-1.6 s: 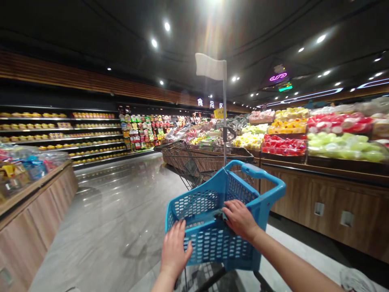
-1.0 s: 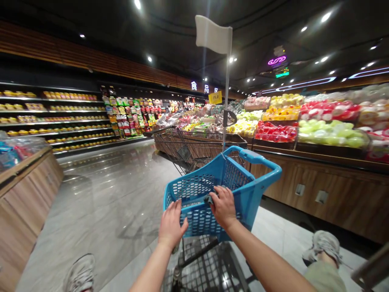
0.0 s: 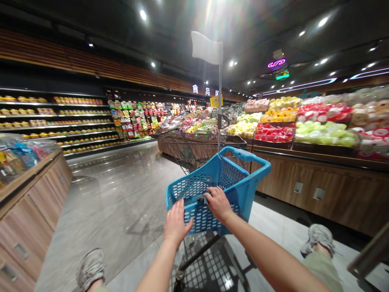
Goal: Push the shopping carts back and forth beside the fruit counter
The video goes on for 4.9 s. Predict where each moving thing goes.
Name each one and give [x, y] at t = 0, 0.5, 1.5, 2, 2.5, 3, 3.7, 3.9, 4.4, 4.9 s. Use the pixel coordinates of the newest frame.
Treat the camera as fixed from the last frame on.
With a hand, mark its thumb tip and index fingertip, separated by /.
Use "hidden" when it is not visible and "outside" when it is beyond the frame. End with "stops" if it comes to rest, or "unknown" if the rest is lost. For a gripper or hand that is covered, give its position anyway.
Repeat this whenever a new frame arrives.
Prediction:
small blue shopping cart with flag: [216, 196] [217, 199] [219, 200] [215, 201] [215, 201] [217, 203] [218, 205] [220, 205] [219, 208] [210, 209]
small dark wiping cloth: [204, 198] [232, 184] [237, 185] [218, 194] [216, 195] [238, 183] [222, 198] [230, 196] [238, 197] [224, 213]
left hand: [190, 216]/[183, 200] [192, 217]/[185, 201] [191, 219]/[185, 204] [189, 219]/[183, 204] [187, 220]/[183, 206] [190, 226]/[188, 209] [187, 216]/[189, 212] [194, 222]/[195, 221] [206, 264]/[210, 239] [182, 225]/[186, 215]
right hand: [209, 200]/[204, 195] [232, 185]/[231, 182] [237, 187]/[235, 182] [213, 192]/[216, 193] [213, 194]/[215, 191] [237, 182]/[238, 179] [225, 200]/[223, 195] [232, 198]/[230, 194] [241, 198]/[238, 196] [225, 211]/[222, 210]

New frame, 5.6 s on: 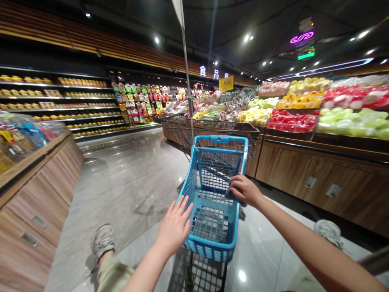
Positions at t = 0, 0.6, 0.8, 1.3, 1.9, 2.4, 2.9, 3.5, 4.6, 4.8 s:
small blue shopping cart with flag: [215, 200] [216, 202] [219, 202] [217, 200] [218, 204] [219, 197] [221, 192] [223, 188] [213, 178] [211, 180]
small dark wiping cloth: [233, 191] [226, 241] [229, 229] [233, 199] [226, 247] [236, 230] [249, 210] [249, 206] [246, 188] [240, 199]
left hand: [187, 220]/[194, 205] [189, 222]/[195, 206] [187, 222]/[195, 207] [187, 217]/[195, 207] [194, 228]/[195, 221] [211, 238]/[204, 219] [232, 223]/[215, 222] [231, 220]/[221, 212] [213, 191]/[213, 186] [211, 194]/[211, 187]
right hand: [232, 190]/[231, 190] [227, 245]/[226, 241] [232, 227]/[231, 224] [233, 196]/[232, 196] [229, 251]/[228, 248] [242, 227]/[238, 225] [251, 202]/[247, 204] [247, 203]/[246, 203] [246, 181]/[245, 185] [242, 192]/[240, 194]

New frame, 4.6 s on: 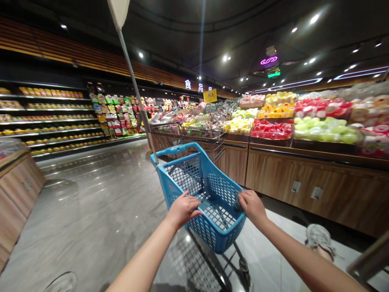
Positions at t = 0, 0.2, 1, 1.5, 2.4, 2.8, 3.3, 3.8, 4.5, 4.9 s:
small blue shopping cart with flag: [202, 196] [200, 199] [195, 209] [188, 211] [187, 205] [184, 207] [185, 208] stops
small dark wiping cloth: [239, 204] [234, 219] [236, 222] [238, 199] [222, 208] [213, 196] [220, 199] [203, 199] [220, 196] [201, 197]
left hand: [203, 214]/[202, 207] [201, 218]/[201, 209] [199, 210]/[197, 198] [172, 207]/[167, 195] [172, 199]/[160, 203] [175, 203]/[162, 205] [176, 202]/[162, 205] stops
right hand: [238, 196]/[237, 201] [235, 211]/[233, 212] [239, 221]/[236, 222] [238, 196]/[235, 196] [197, 197]/[197, 196] [212, 194]/[212, 195] [213, 199]/[217, 194] [207, 204]/[201, 196] [220, 201]/[214, 195] [203, 204]/[197, 197]

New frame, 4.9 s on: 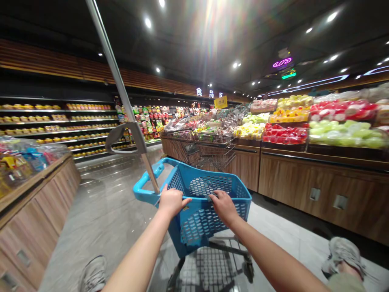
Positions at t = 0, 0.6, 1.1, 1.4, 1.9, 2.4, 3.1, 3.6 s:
small dark wiping cloth: [213, 196] [218, 197] [233, 197] [239, 197] [189, 198] [223, 200] [184, 197] [213, 200]
left hand: [192, 198]/[182, 199] [160, 187]/[151, 177] [162, 192]/[154, 180] [164, 195]/[154, 182] [161, 196]/[153, 183] [158, 195]/[155, 186] [158, 194]/[156, 186] [155, 196]/[155, 186]
right hand: [215, 202]/[209, 196] [219, 203]/[212, 196] [237, 201]/[231, 195] [239, 200]/[237, 195] [189, 204]/[186, 195] [226, 205]/[217, 197] [180, 201]/[178, 195] [212, 202]/[208, 197]

